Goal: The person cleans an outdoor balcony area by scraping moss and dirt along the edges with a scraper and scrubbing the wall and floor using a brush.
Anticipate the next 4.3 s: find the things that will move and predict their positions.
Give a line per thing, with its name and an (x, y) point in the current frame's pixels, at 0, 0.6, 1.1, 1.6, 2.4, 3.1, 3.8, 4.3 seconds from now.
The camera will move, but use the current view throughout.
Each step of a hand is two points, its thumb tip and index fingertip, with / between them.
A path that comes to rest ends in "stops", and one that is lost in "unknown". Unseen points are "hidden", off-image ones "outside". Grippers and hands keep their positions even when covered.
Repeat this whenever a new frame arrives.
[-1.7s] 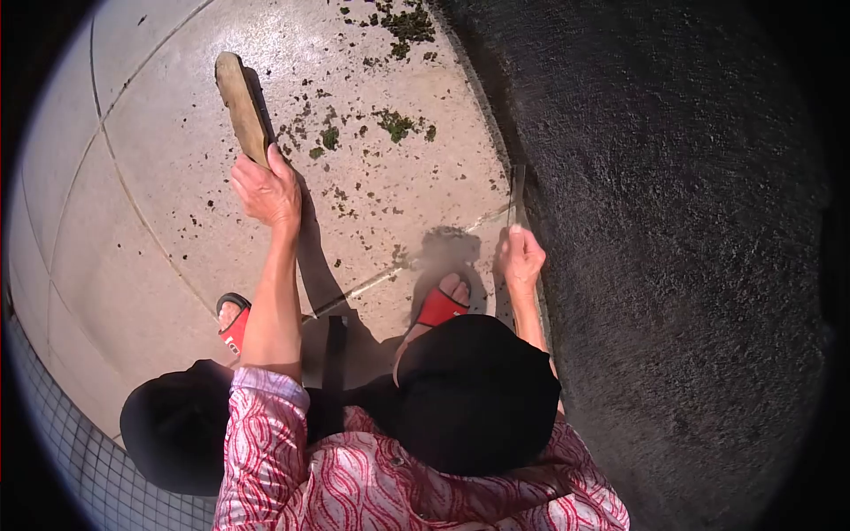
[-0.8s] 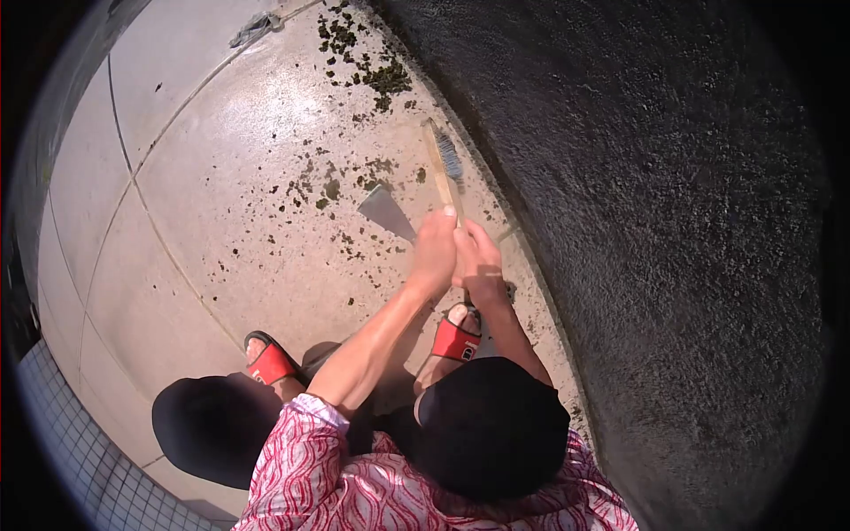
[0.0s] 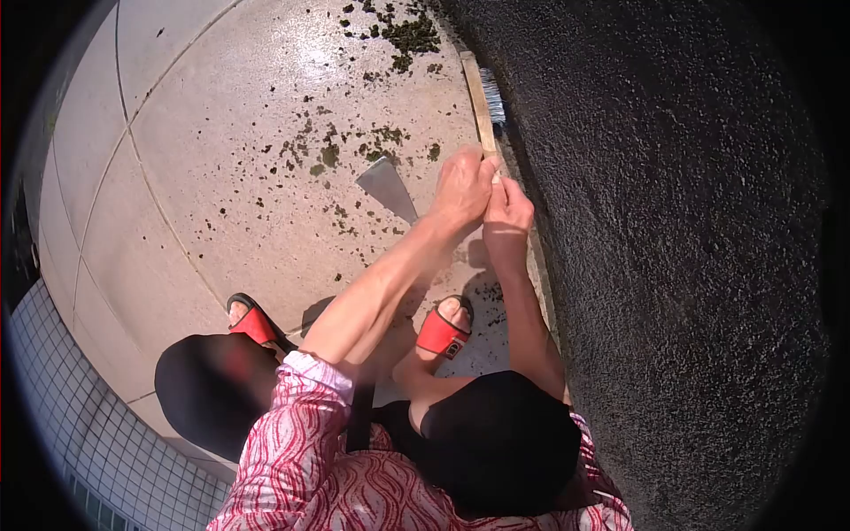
wooden scrub brush: (483, 117) (487, 129) (512, 294) (452, 64) (458, 63) (438, 18) (445, 38) outside
left hand: (493, 156)/(481, 170) (500, 169)/(485, 179) (511, 300)/(509, 290) (421, 165)/(415, 152) (260, 351)/(256, 357) (248, 249)/(250, 245) (262, 65)/(261, 65) (252, 42)/(257, 30)
right hand: (497, 191)/(495, 184) (496, 198)/(493, 196) (482, 339)/(479, 339) (455, 117)/(451, 136) (464, 109)/(466, 119) (442, 100)/(457, 75) (443, 92)/(463, 77) (412, 42)/(432, 28)

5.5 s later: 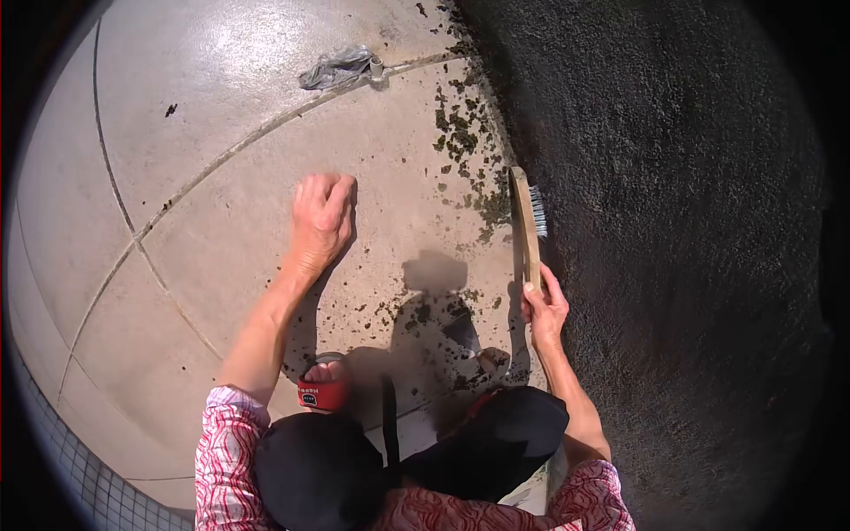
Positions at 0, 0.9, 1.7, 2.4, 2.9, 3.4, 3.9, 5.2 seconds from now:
wooden scrub brush: (529, 228) (505, 136) (476, 62) (524, 172) (530, 171) (532, 200) (523, 211) (485, 94)
right hand: (526, 283)/(537, 264) (506, 197)/(516, 174) (478, 112)/(487, 95) (521, 234)/(534, 212) (527, 229)/(541, 205) (526, 259)/(540, 237) (519, 265)/(529, 242) (485, 147)/(496, 130)

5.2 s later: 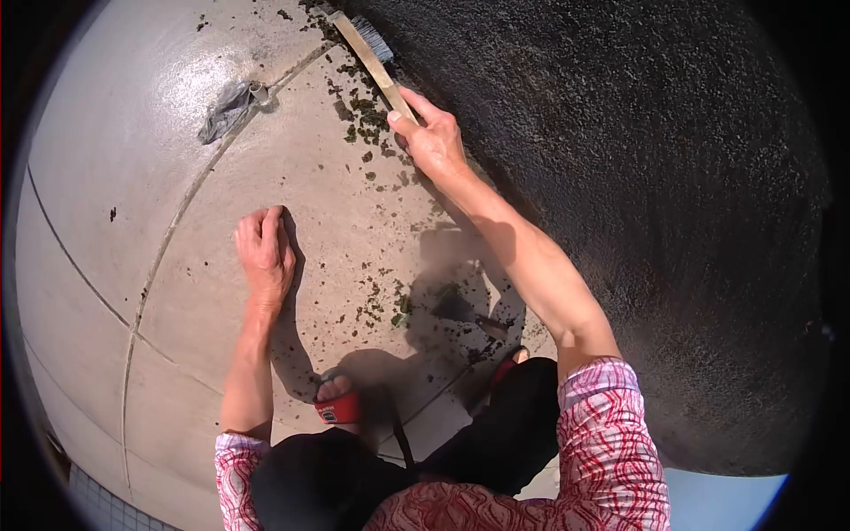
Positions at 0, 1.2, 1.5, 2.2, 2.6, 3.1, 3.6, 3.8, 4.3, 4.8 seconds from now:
wooden scrub brush: (373, 66) (423, 111) (458, 146) (481, 162) (523, 215) (488, 170) (464, 141) (500, 181) (573, 296) (640, 261)
left hand: (276, 224)/(279, 210) (279, 222)/(281, 209) (280, 225)/(280, 211) (281, 212)/(278, 204) (485, 213)/(434, 215) (487, 161)/(495, 189) (474, 152)/(470, 174) (524, 206)/(513, 210) (559, 293)/(551, 250) (468, 251)/(495, 234)
right hand: (393, 120)/(403, 97) (454, 171)/(461, 154) (496, 197)/(493, 187) (503, 224)/(497, 211) (545, 277)/(537, 243) (513, 223)/(507, 194) (499, 207)/(488, 185) (532, 256)/(526, 230) (597, 348)/(608, 310) (618, 313)/(611, 301)

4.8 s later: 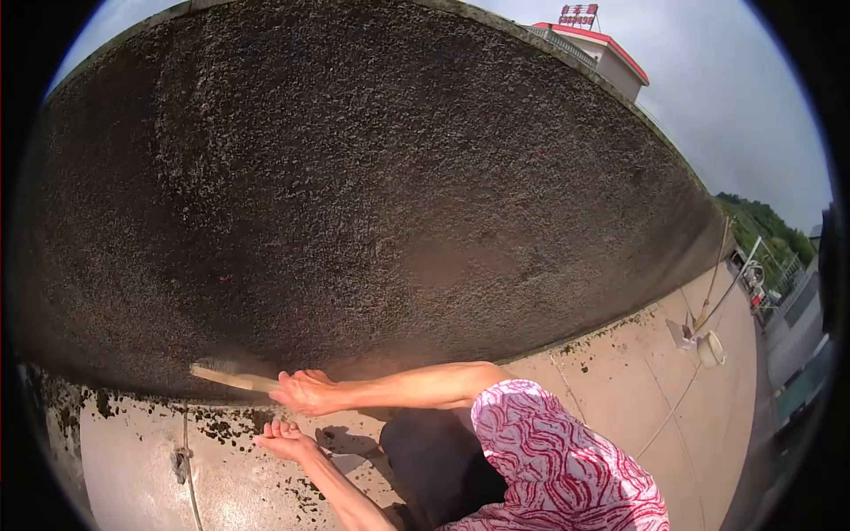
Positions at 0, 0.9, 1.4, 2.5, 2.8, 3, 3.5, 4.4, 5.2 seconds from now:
wooden scrub brush: (242, 380) (255, 246) (231, 237) (203, 190) (200, 259) (177, 159) (177, 127) (232, 264) (203, 215)
left hand: (253, 438)/(268, 422) (241, 275)/(261, 287) (221, 271)/(247, 295) (202, 220)/(218, 251) (208, 282)/(226, 314) (174, 187)/(179, 233) (172, 159)/(163, 209) (237, 301)/(233, 341) (209, 253)/(208, 290)
right hand: (275, 396)/(293, 390) (267, 310)/(263, 307) (244, 309)/(257, 310) (219, 266)/(237, 281) (224, 311)/(239, 319) (194, 241)/(210, 265) (185, 214)/(198, 239) (254, 335)/(262, 343) (216, 277)/(235, 279)

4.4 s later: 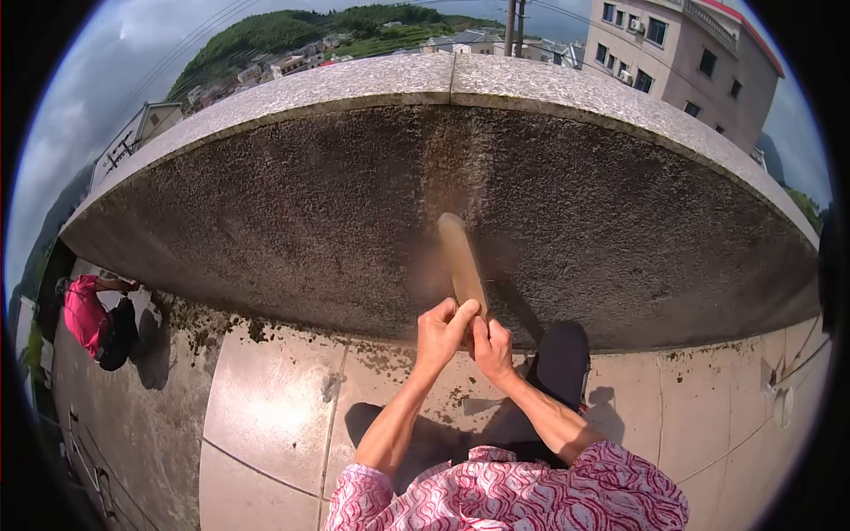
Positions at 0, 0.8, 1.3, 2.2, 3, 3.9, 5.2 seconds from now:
wooden scrub brush: (464, 269) (449, 239) (440, 240) (489, 328) (570, 359) (697, 281) (678, 414)
left hand: (473, 301)/(461, 324) (461, 272)/(455, 294) (453, 269)/(451, 292) (496, 349)/(488, 353) (489, 110)/(468, 73) (540, 167)/(532, 129) (657, 142)/(654, 117)
right hand: (475, 320)/(474, 323) (462, 287)/(466, 281) (459, 285)/(464, 288) (501, 362)/(506, 379) (569, 383)/(556, 391) (685, 310)/(661, 317) (668, 451)/(677, 447)

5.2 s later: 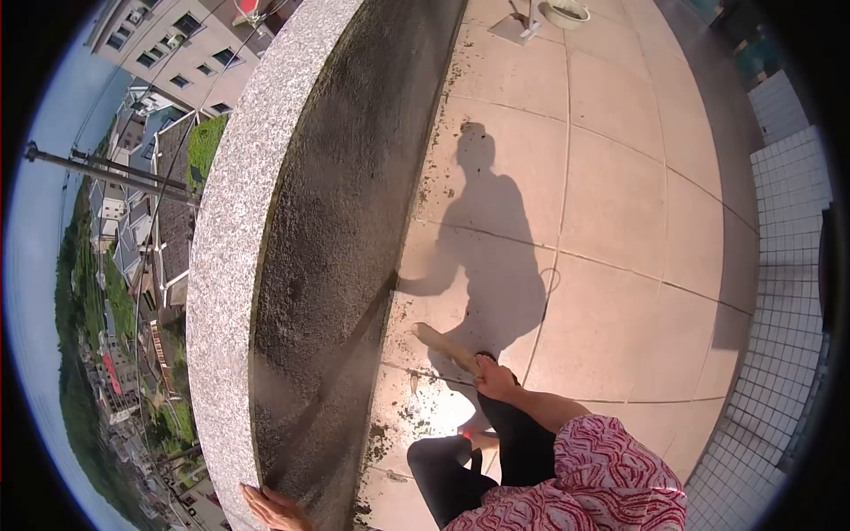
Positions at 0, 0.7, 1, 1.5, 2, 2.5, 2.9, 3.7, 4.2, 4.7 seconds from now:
wooden scrub brush: (450, 348) (456, 173) (444, 25) outside outside outside outside outside stops
left hand: (262, 491)/(245, 486) (213, 171)/(206, 167) outside outside stops
right hand: (474, 376)/(478, 359) (456, 212)/(465, 214) (446, 38)/(456, 48) outside outside outside outside outside outside outside

